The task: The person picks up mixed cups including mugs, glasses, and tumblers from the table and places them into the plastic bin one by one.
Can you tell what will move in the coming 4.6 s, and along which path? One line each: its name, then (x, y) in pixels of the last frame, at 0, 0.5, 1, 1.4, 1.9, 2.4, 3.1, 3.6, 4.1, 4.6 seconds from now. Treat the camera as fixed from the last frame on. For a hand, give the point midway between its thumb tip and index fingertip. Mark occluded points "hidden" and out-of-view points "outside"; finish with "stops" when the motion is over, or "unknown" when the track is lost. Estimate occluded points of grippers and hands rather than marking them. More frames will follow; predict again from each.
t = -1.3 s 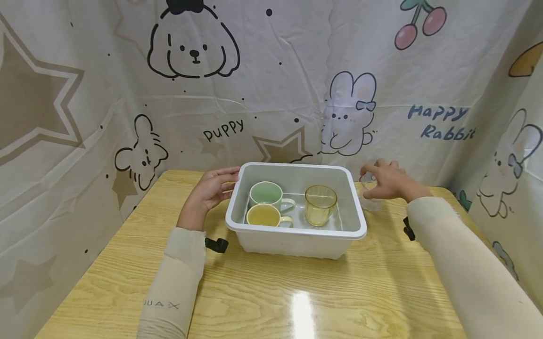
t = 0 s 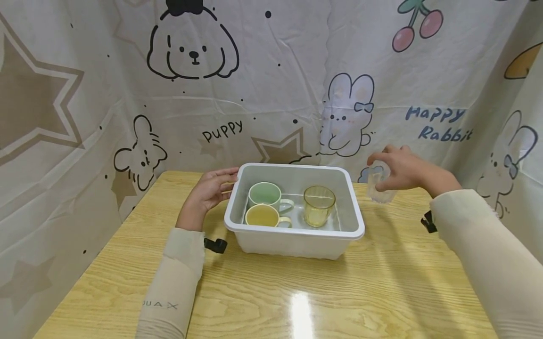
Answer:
small clear glass: (380, 184) (383, 176) (381, 173) (376, 174) (366, 180) (352, 186) (330, 199) (322, 207) (320, 213) (318, 218)
right hand: (368, 176) (371, 170) (368, 167) (363, 168) (355, 175) (342, 183) (324, 194) (317, 205) (315, 214) (311, 222)

